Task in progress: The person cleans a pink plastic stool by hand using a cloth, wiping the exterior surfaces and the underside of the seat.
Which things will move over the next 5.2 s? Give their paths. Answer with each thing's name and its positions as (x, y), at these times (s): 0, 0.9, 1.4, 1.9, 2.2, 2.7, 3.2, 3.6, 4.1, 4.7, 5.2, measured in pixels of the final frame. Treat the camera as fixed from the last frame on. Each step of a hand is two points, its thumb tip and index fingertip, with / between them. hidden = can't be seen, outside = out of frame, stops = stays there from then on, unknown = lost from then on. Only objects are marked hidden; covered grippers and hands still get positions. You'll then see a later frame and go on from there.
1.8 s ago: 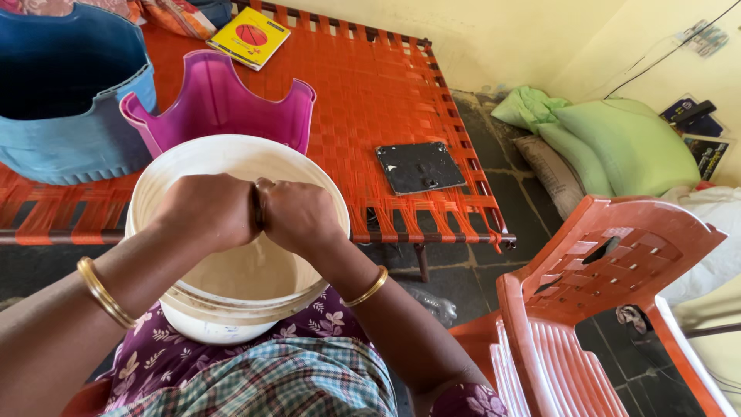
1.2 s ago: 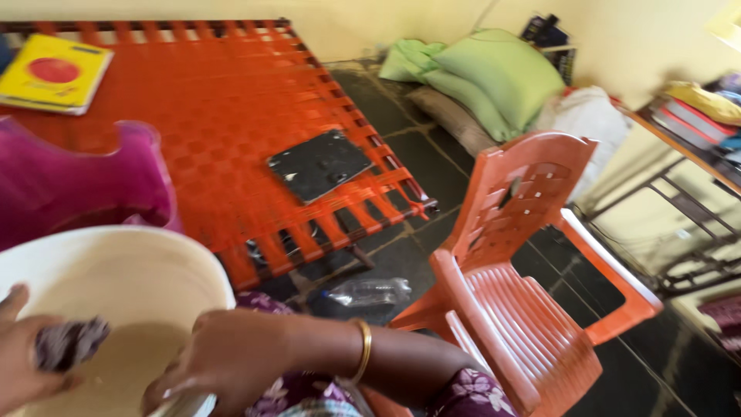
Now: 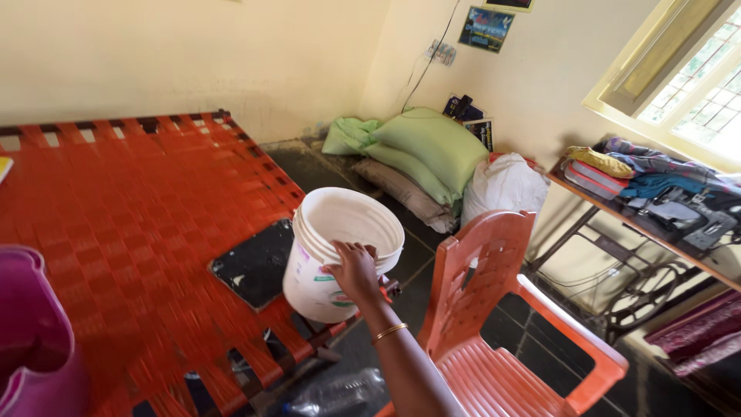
white plastic bucket: (338, 255) (314, 262) stops
pink plastic stool: (29, 342) (29, 342) (29, 342) outside outside outside outside outside outside outside outside
dark maroon cloth: hidden outside (257, 392) (281, 378) (303, 358) (326, 312) (312, 358) (313, 371) (304, 391) (296, 376) (296, 382)
left hand: outside/(87, 379) outside/(151, 407) outside (71, 399)/(19, 399) (27, 351)/outside outside outside outside outside outside outside
right hand: (322, 270)/(332, 242) (236, 390)/(217, 385) (278, 391)/(272, 362) (304, 364)/(290, 352) (319, 351)/(301, 343) (338, 328)/(328, 318) (331, 327)/(323, 310) (350, 323)/(339, 316) (348, 323)/(320, 319) (341, 316)/(312, 298) (340, 324)/(320, 313)

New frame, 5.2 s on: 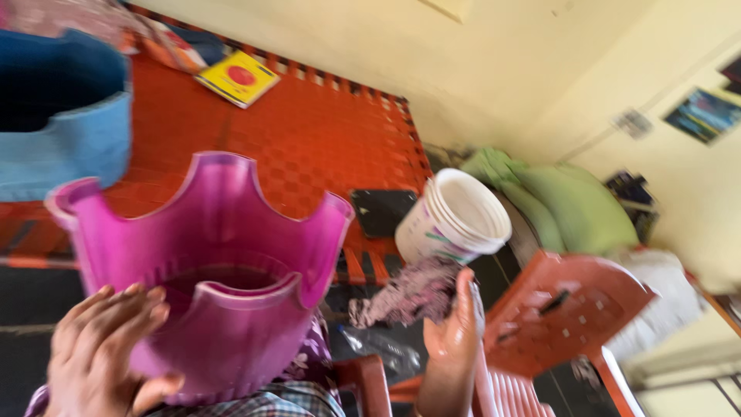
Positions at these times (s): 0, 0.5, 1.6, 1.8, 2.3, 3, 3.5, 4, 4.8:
pink plastic stool: (208, 284) (322, 273) stops
dark maroon cloth: (408, 293) (425, 326) (402, 332) (400, 323) (485, 308) (559, 301) (443, 389) (382, 393) (511, 387)
left hand: (189, 372)/(155, 304) (384, 340)/(383, 291) (403, 317)/(408, 310) (420, 299)/(414, 288) (415, 306)/(419, 269) (453, 199)/(478, 179) (374, 378)/(369, 366) (397, 321)/(385, 334) (407, 347)/(411, 330)
right hand: (469, 273)/(453, 258) (480, 307)/(483, 284) (472, 289)/(459, 284) (420, 314)/(435, 278) (627, 298)/(647, 274) (698, 322)/(692, 296) (705, 414)/(701, 387) (458, 368)/(407, 359) (678, 392)/(653, 364)

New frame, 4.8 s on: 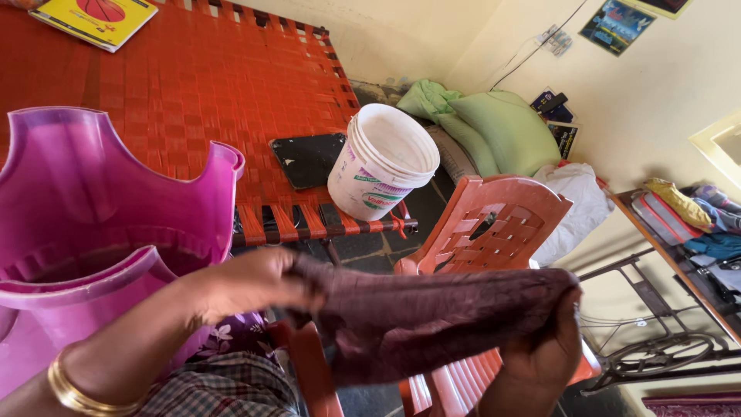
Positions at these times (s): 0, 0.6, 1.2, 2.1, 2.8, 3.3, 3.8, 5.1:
dark maroon cloth: (434, 322) (448, 302) (463, 352) (402, 303) (379, 279) (384, 275) (395, 263) (425, 187)
left hand: (323, 310)/(333, 291) (329, 260)/(342, 232) (345, 373)/(366, 357) (329, 244)/(333, 212) (342, 215)/(312, 195) (327, 191)/(285, 168) (339, 151)/(352, 130) (360, 116)/outside
right hand: (576, 291)/(556, 272) (616, 318)/(585, 288) (604, 325)/(569, 305) (553, 281)/(561, 256) (518, 279)/(536, 268) (550, 276)/(547, 271) (568, 280)/(588, 251) (527, 278)/(531, 259)

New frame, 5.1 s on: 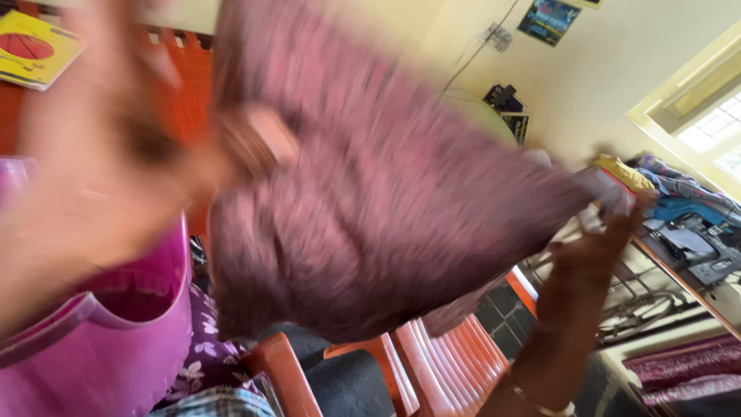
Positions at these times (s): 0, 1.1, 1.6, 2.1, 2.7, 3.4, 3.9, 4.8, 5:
pink plastic stool: (93, 307) (93, 307) (93, 307) (93, 307) (93, 307) (93, 307) (93, 307) (93, 307) outside
dark maroon cloth: (376, 191) (330, 274) (324, 286) (336, 331) (306, 322) (355, 308) (245, 371) outside outside
left hand: (265, 140)/(203, 20) (259, 288)/(234, 279) (244, 247)/(219, 196) (275, 267)/(267, 282) (307, 331)/(311, 262) (278, 352)/(286, 352) (244, 386)/(230, 352) outside outside
right hand: (503, 261)/(505, 242) (447, 280)/(436, 268) (436, 296)/(435, 267) (448, 273)/(446, 272) (321, 291)/(314, 268) (412, 268)/(390, 248) (294, 361)/(265, 344) (7, 366)/(11, 298) (45, 348)/(69, 300)

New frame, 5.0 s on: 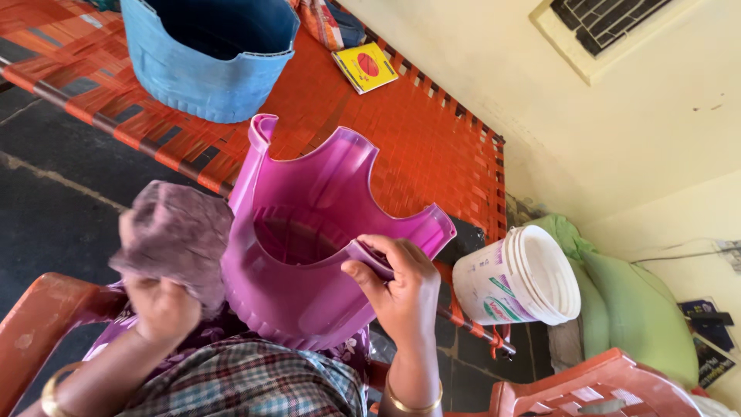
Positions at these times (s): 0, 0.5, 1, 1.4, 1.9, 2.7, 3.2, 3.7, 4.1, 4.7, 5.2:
pink plastic stool: (324, 241) (311, 225) (315, 237) (324, 237) (273, 249) (269, 242) (312, 260) (286, 254) (289, 268) (276, 272) (285, 260)
dark maroon cloth: (176, 241) (257, 211) (221, 226) (217, 221) (272, 258) (307, 264) (339, 276) (319, 267) (255, 239) (282, 174) (229, 203)
left hand: (178, 265)/(180, 239) (280, 262)/(262, 202) (231, 253)/(225, 230) (230, 235)/(225, 224) (280, 289)/(269, 260) (313, 310)/(334, 277) (371, 330)/(371, 299) (331, 301)/(333, 268) (267, 261)/(255, 240) (274, 178)/(285, 160) (248, 219)/(245, 202)
right hand: (346, 259)/(369, 236) (358, 238)/(356, 211) (333, 308)/(344, 281) (356, 287)/(367, 296) (393, 282)/(367, 248) (420, 269)/(402, 240) (462, 343)/(397, 243) (405, 301)/(376, 227) (406, 334)/(385, 236) (408, 339)/(384, 265) (410, 307)/(390, 244)

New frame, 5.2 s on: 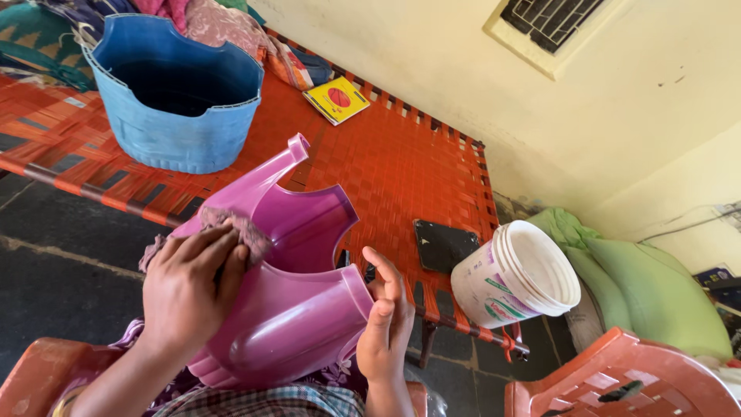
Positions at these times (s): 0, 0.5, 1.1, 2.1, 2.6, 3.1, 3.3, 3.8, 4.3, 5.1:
pink plastic stool: (272, 278) (253, 276) (240, 276) (297, 274) (297, 273) (296, 274) (304, 280) (287, 278) (281, 277) (289, 276)
dark maroon cloth: (220, 237) (282, 294) (271, 295) (209, 276) (280, 293) (183, 280) (233, 262) (205, 310) (204, 326) (243, 351)
left hand: (239, 249)/(235, 235) (318, 333)/(312, 317) (291, 335)/(293, 300) (211, 294)/(202, 266) (273, 319)/(277, 284) (178, 293)/(171, 274) (226, 278)/(222, 262) (187, 333)/(192, 309) (184, 349)/(192, 326) (228, 375)/(238, 356)
right hand: (391, 305)/(371, 253) (399, 309)/(373, 257) (367, 300)/(350, 256) (427, 289)/(415, 258) (417, 291)/(411, 264) (424, 288)/(416, 265) (422, 291)/(415, 267) (413, 288)/(410, 267) (404, 296)/(402, 271) (409, 291)/(404, 269)

